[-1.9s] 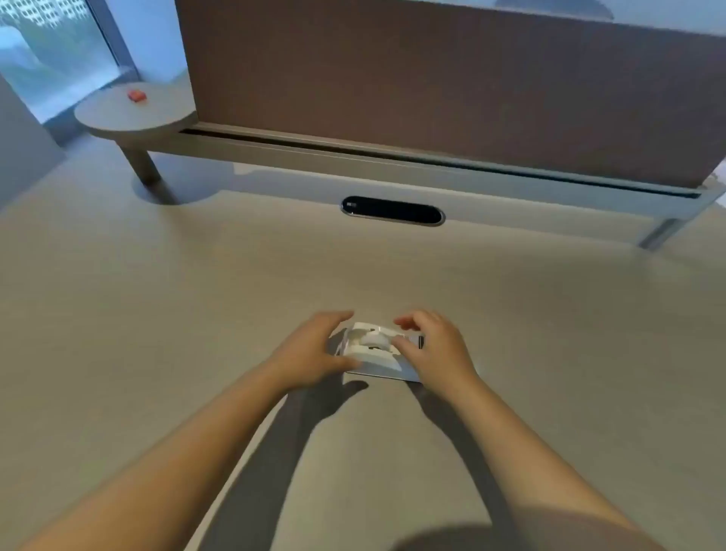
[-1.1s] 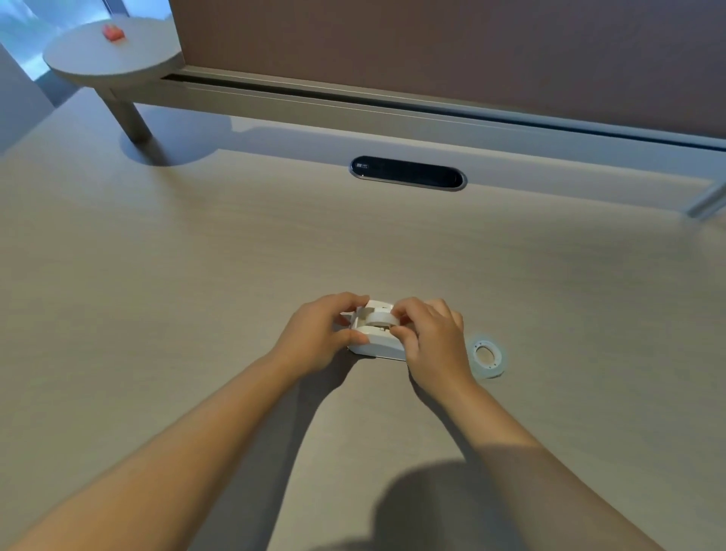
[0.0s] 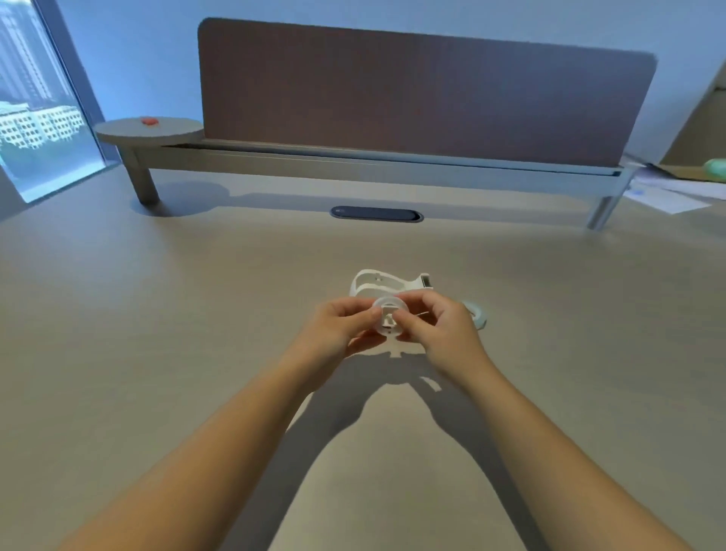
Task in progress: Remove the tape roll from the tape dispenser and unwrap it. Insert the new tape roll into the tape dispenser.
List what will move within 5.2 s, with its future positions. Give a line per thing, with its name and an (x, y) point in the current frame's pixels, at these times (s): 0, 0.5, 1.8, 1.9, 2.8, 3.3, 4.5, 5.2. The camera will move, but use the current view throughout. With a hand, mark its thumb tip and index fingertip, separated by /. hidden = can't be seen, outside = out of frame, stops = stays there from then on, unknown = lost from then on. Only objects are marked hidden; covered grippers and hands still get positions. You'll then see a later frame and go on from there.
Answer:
empty white tape core ring: (389, 315) (425, 335) hidden hidden (443, 357) stops
small white square spindle: (389, 319) (400, 336) (542, 328) (540, 328) (421, 318) stops
full clear tape roll: (474, 315) (474, 315) (475, 315) (476, 314) (409, 323) stops
left hand: (387, 305)/(402, 306) (399, 321)/(410, 322) (465, 312)/(461, 306) (468, 311)/(461, 306) (397, 308)/(417, 314) (399, 305)/(420, 317) (399, 305)/(411, 319) (399, 303)/(417, 317)
right hand: (389, 306)/(384, 298) (424, 319)/(417, 313) (530, 327)/(540, 327) (527, 326)/(538, 325) (416, 320)/(417, 305) (415, 325)/(416, 309) (413, 328)/(420, 316) (419, 327)/(413, 312)

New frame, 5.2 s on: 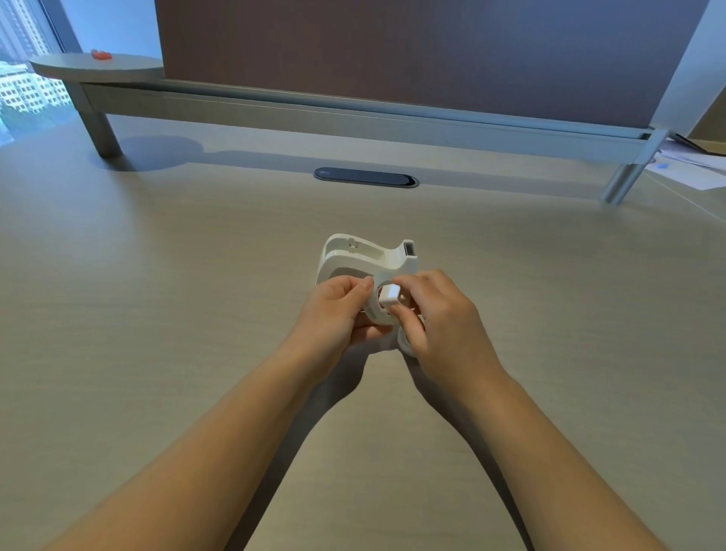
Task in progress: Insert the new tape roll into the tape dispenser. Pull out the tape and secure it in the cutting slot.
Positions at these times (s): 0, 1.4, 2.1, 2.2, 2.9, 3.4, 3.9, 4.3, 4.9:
small white square spindle: (390, 295) (407, 300) (401, 303) (400, 303) (383, 282) (388, 300) (340, 228) (349, 243) (348, 247)
full clear tape roll: (383, 301) (406, 300) (400, 301) (400, 300) (385, 283) (387, 292) (339, 223) (349, 236) (349, 239)
left hand: (373, 274)/(393, 291) (410, 291)/(418, 290) (403, 299)/(409, 296) (402, 300)/(408, 299) (382, 278)/(396, 276) (369, 268)/(385, 270) (332, 223)/(331, 217) (342, 235)/(342, 232) (346, 233)/(336, 233)
right hand: (394, 303)/(390, 285) (416, 271)/(414, 287) (408, 277)/(412, 293) (406, 277)/(412, 294) (416, 281)/(411, 265) (394, 289)/(393, 284) (391, 260)/(410, 221) (374, 269)/(396, 224) (376, 269)/(395, 226)

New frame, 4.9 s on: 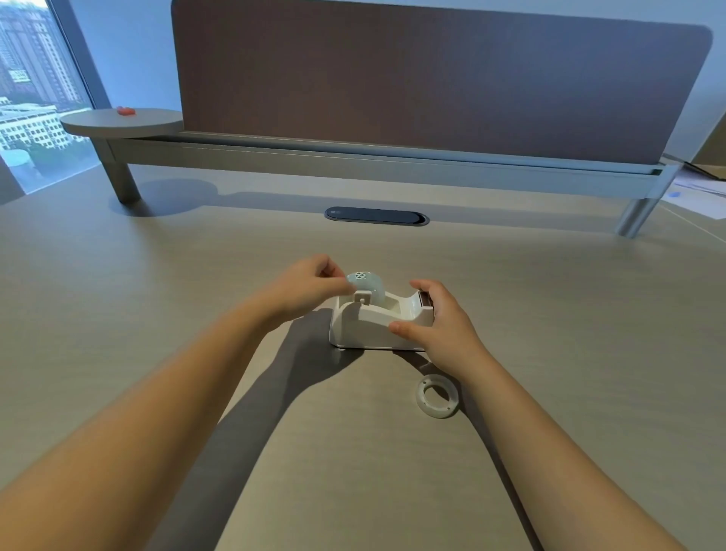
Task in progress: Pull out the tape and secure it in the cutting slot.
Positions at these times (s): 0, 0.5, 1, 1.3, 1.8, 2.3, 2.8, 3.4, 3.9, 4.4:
left hand: (360, 284)/(350, 284) (365, 278)/(367, 287) (364, 280)/(363, 283) (352, 266)/(356, 272) (345, 285)/(351, 284) (344, 283)/(351, 285) (346, 283)/(353, 286) (348, 285)/(353, 284) (361, 298)/(352, 288) (358, 299)/(351, 290)
right hand: (390, 319)/(408, 273) (390, 320)/(407, 275) (387, 318)/(402, 278) (372, 269)/(365, 284) (374, 272)/(366, 282) (397, 271)/(391, 280) (371, 288)/(386, 291) (409, 270)/(420, 290) (421, 292)/(437, 308) (425, 309)/(431, 318)

